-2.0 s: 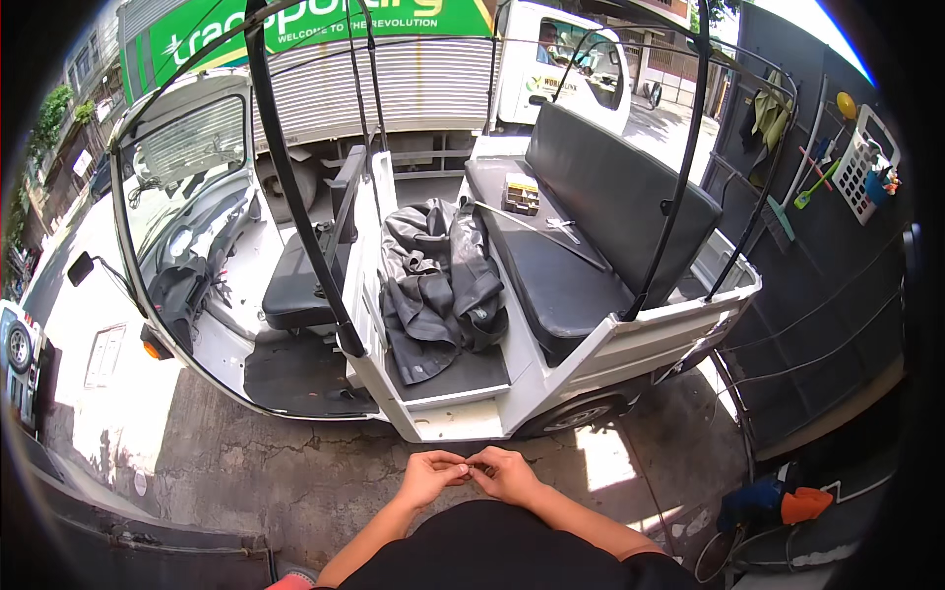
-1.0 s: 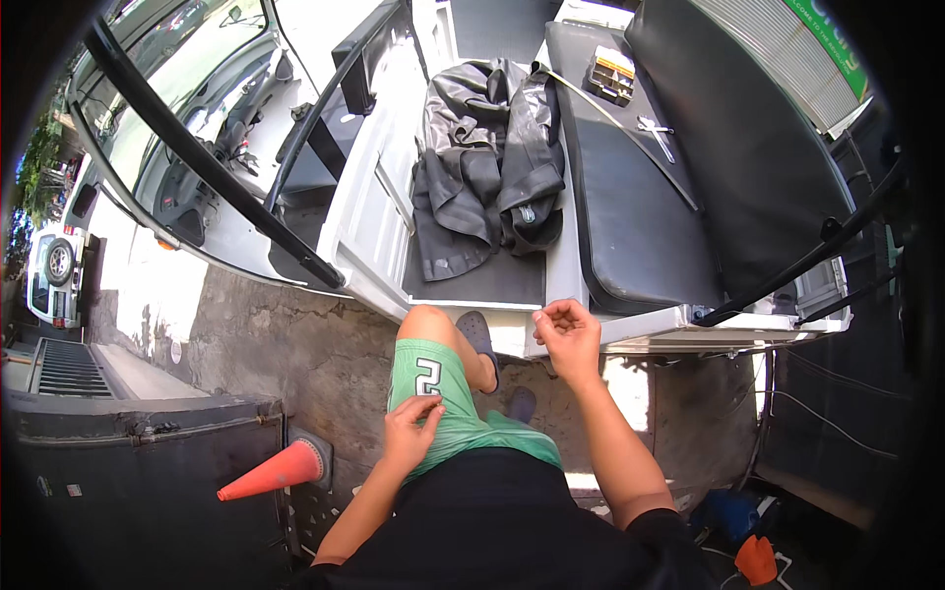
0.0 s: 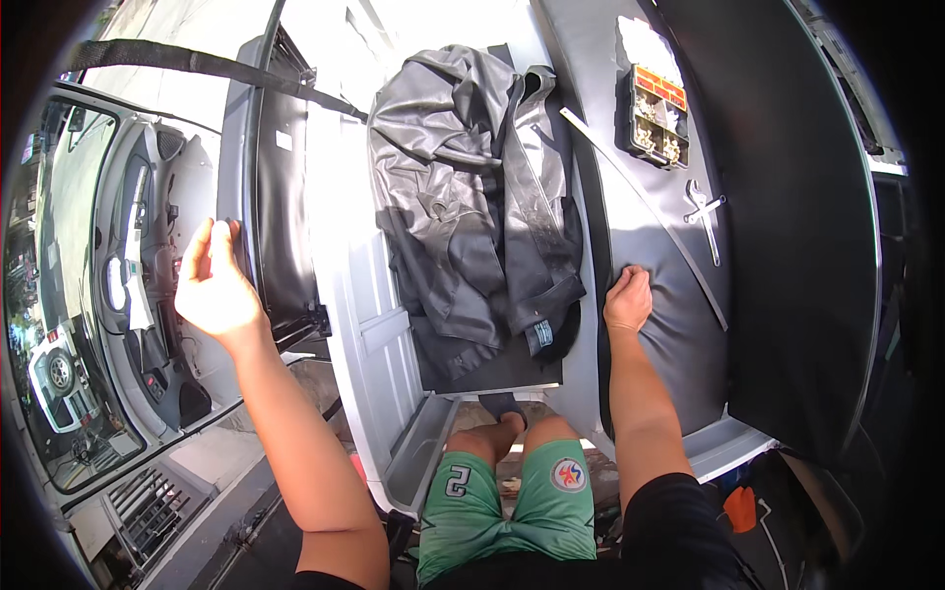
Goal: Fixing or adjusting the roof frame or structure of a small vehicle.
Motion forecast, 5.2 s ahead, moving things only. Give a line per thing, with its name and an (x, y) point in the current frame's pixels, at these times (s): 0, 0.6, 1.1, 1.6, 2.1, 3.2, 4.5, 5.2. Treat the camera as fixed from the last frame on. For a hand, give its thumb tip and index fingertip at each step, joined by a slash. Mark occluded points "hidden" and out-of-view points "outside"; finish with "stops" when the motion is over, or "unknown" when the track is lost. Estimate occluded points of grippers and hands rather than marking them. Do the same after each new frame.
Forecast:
long flat metal strip: (653, 208) (653, 208) (653, 208) (592, 156) outside hidden hidden hidden
left hand: (225, 227)/(213, 222) (252, 244)/(244, 233) (296, 236)/(292, 232) (303, 250)/(301, 238) (416, 163)/(413, 167) unknown
right hand: (627, 268)/(631, 268) (674, 235)/(678, 230) (649, 233)/(656, 239) (639, 237)/(646, 225) outside unknown

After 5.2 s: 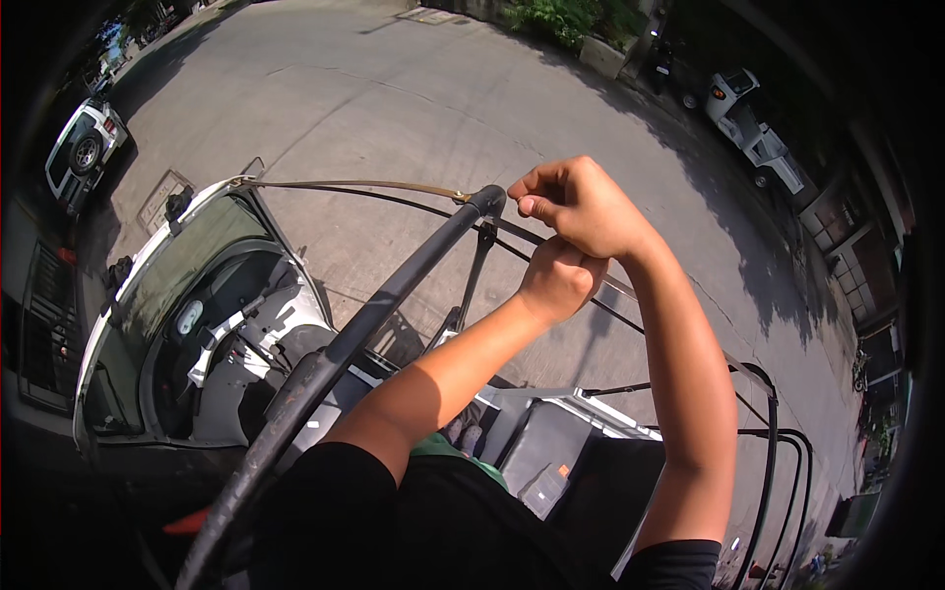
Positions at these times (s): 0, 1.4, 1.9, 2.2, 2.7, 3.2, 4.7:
long flat metal strip: (617, 285) hidden (655, 291) (658, 308) (659, 305) (645, 299) (643, 297)
left hand: (600, 254)/(602, 247) (495, 248)/(491, 235) (499, 226)/(498, 215) (493, 224)/(496, 211) (494, 223)/(499, 209) (492, 224)/(497, 215) (476, 223)/(495, 209)
right hand: (530, 195)/(522, 186) (509, 216)/(509, 215) (511, 217)/(511, 211) (510, 216)/(508, 207) (511, 213)/(509, 206) (509, 216)/(509, 210) (502, 217)/(501, 210)

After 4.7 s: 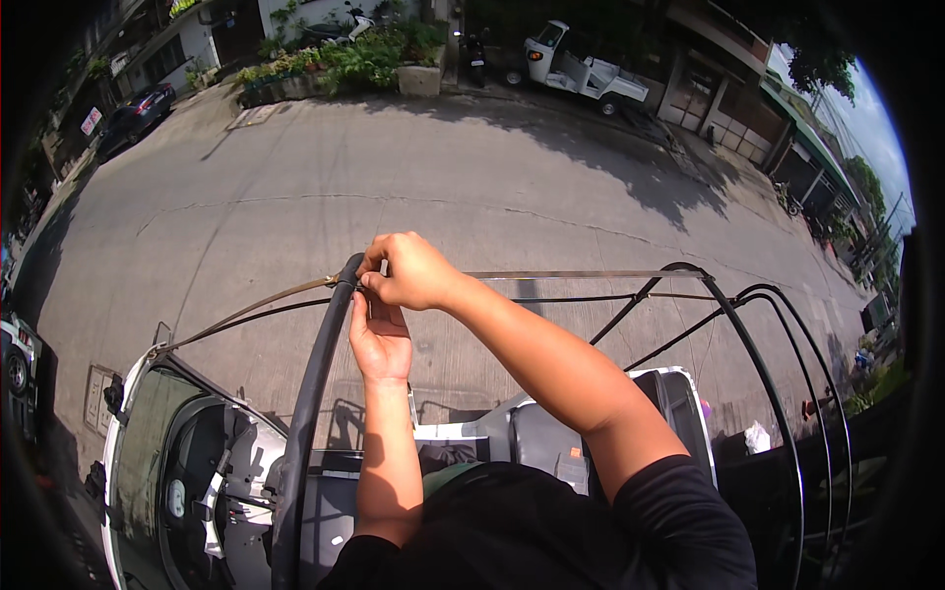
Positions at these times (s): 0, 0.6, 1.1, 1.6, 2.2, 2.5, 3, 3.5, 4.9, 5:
long flat metal strip: (529, 274) (521, 274) (526, 273) (522, 273) (518, 273) (519, 273) (557, 275) hidden hidden hidden
left hand: (356, 294)/(366, 274) (353, 294)/(361, 278) (357, 290)/(365, 275) (361, 290)/(372, 274) (362, 288)/(368, 269) (361, 291)/(363, 272) (374, 285)/(371, 272) (363, 285)/(381, 274) (431, 491)/(425, 491) (436, 493)/(431, 494)
right hand: (372, 279)/(369, 273) (373, 278)/(370, 272) (372, 277)/(370, 269) (374, 277)/(372, 271) (377, 277)/(377, 273) (376, 276)/(377, 266) (370, 282)/(370, 263) (382, 276)/(367, 264) (547, 526)/(547, 530) (546, 534)/(546, 538)

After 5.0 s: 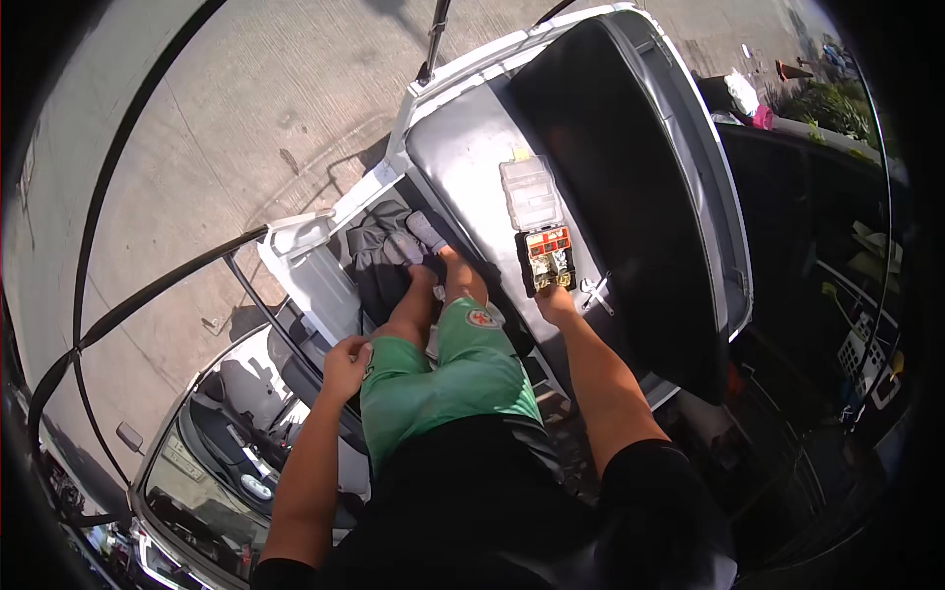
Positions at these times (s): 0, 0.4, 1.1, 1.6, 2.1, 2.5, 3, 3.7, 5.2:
left hand: (368, 347)/(366, 345) (416, 339)/(407, 322) (437, 416)/(427, 428) (402, 407)/(400, 391) (397, 411)/(400, 392) (400, 409)/(403, 392) (400, 407)/(404, 391) (401, 407)/(406, 391) (473, 247)/(463, 260)
right hand: (534, 294)/(537, 296) (546, 308)/(549, 310) (544, 295)/(546, 300) (547, 279)/(545, 278) (537, 269)/(538, 273) (546, 280)/(544, 281) (547, 281)/(544, 281) (540, 275)/(539, 278) (515, 292)/(514, 292)

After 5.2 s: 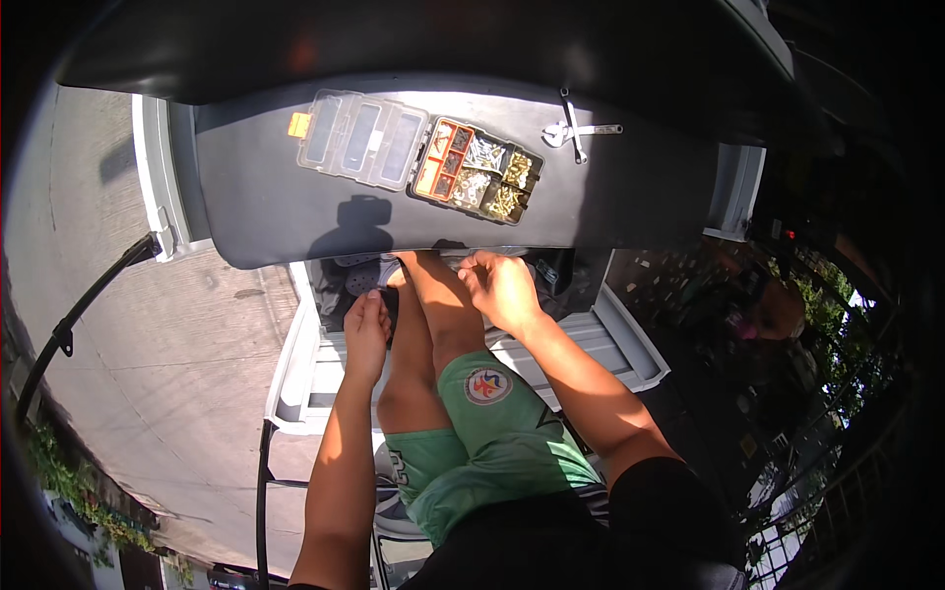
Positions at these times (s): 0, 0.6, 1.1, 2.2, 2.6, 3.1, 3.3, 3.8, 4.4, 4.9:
small brass bolt with nut: hidden hidden hidden hidden hidden (363, 403) (327, 460) (312, 517) (270, 559) outside
left hand: (372, 288)/(379, 314) (418, 406)/(409, 430) (430, 431)/(421, 446) (431, 430)/(424, 445) (433, 424)/(427, 435) (354, 406)/(359, 387) (310, 463)/(308, 441) (299, 503)/(291, 487) (264, 546)/(252, 539) outside/(247, 579)
right hand: (467, 274)/(469, 270) (505, 240)/(513, 209) (513, 222)/(518, 202) (512, 202)/(518, 193) (510, 205)/(518, 203) (502, 226)/(501, 226) (393, 331)/(379, 331) (325, 539)/(319, 530) (288, 579)/(275, 567) outside

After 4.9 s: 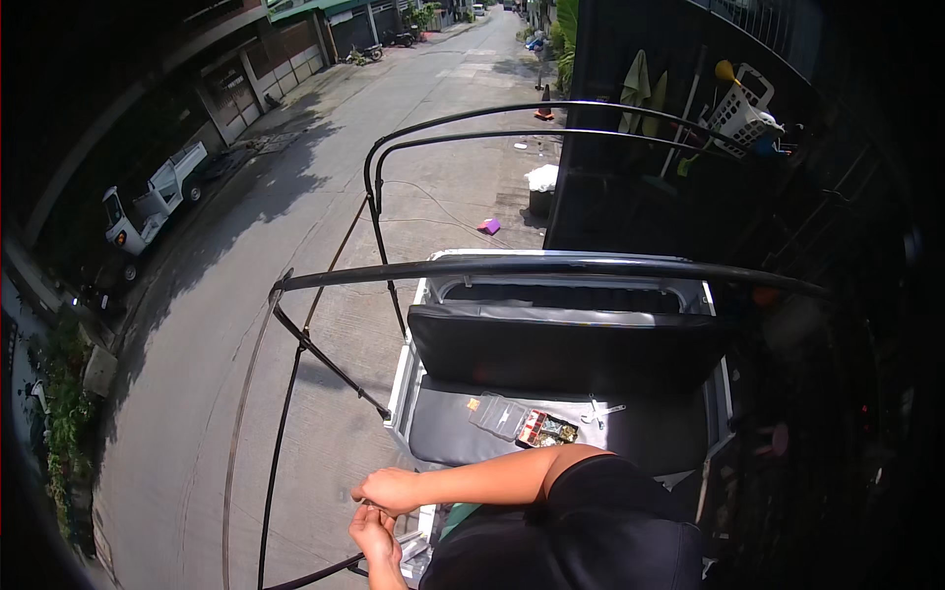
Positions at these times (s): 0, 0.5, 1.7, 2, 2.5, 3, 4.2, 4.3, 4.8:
long flat metal strip: (236, 425) (236, 425) (245, 464) (242, 461) (234, 464) (231, 459) (231, 459) (231, 459) (249, 476)
small brass bolt with nut: (365, 503) (356, 483) hidden hidden hidden (317, 417) (356, 487) (351, 467) hidden
left hand: (372, 504)/(375, 497) (355, 487)/(358, 479) (333, 413)/(336, 405) (318, 362)/(322, 357) (314, 380)/(316, 376) (313, 423)/(314, 415) (358, 493)/(365, 486) (349, 471)/(355, 464) (307, 378)/(308, 371)
right hand: (379, 509)/(375, 501) (366, 490)/(363, 481) (292, 282)/(292, 284) (279, 288)/(279, 291) (257, 311)/(258, 300) (322, 421)/(325, 409) (362, 492)/(361, 478) (352, 470)/(351, 458) (274, 281)/(283, 274)

